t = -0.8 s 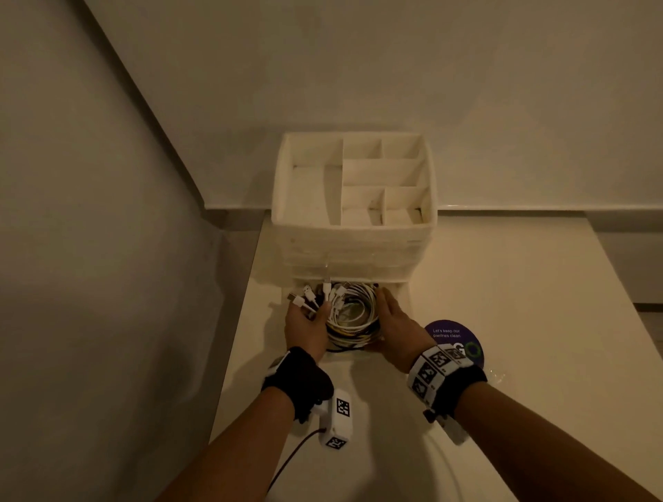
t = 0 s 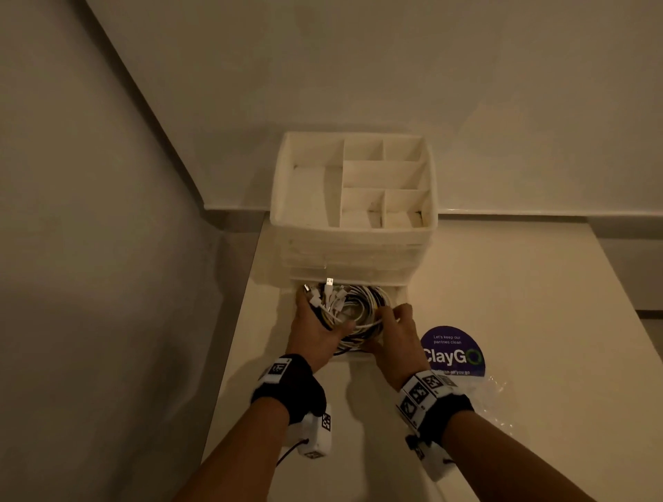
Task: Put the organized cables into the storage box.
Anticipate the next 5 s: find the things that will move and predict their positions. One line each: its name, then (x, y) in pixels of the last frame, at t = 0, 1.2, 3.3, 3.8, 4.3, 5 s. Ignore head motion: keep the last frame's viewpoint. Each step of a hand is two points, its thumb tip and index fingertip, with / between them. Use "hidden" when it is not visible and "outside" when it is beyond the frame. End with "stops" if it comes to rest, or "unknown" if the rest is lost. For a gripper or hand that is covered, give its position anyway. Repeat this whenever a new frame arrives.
clear plastic drawer: (350, 323) (350, 323) (350, 323) (349, 319) (350, 318) (355, 308)
left hand: (353, 321)/(310, 283) (355, 336)/(344, 303) (360, 361)/(328, 335) (357, 360)/(329, 329) (345, 351)/(323, 316) (356, 337)/(337, 293)
right hand: (366, 345)/(375, 318) (356, 337)/(345, 315) unknown

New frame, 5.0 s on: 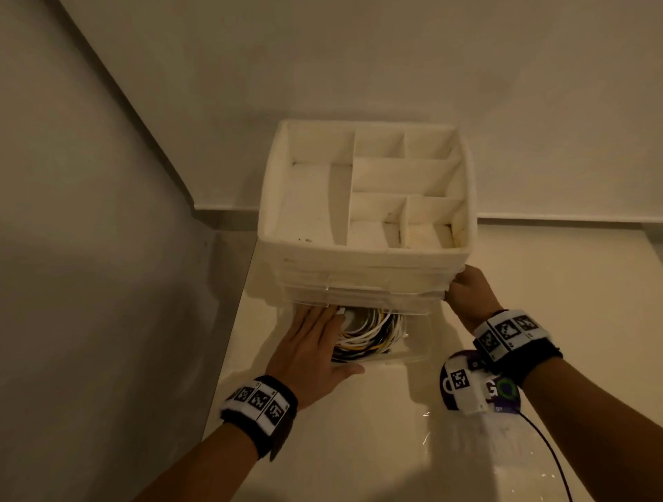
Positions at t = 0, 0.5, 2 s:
coiled bundle of cables: (362, 331) (342, 340) hidden
clear plastic drawer: (363, 340) (349, 351) (342, 320)
left hand: (364, 370)/(341, 314) (295, 321)/(270, 292) (292, 302)/(280, 294)
right hand: (433, 283)/(423, 265) (415, 317)/(413, 291) (403, 320)/(416, 300)

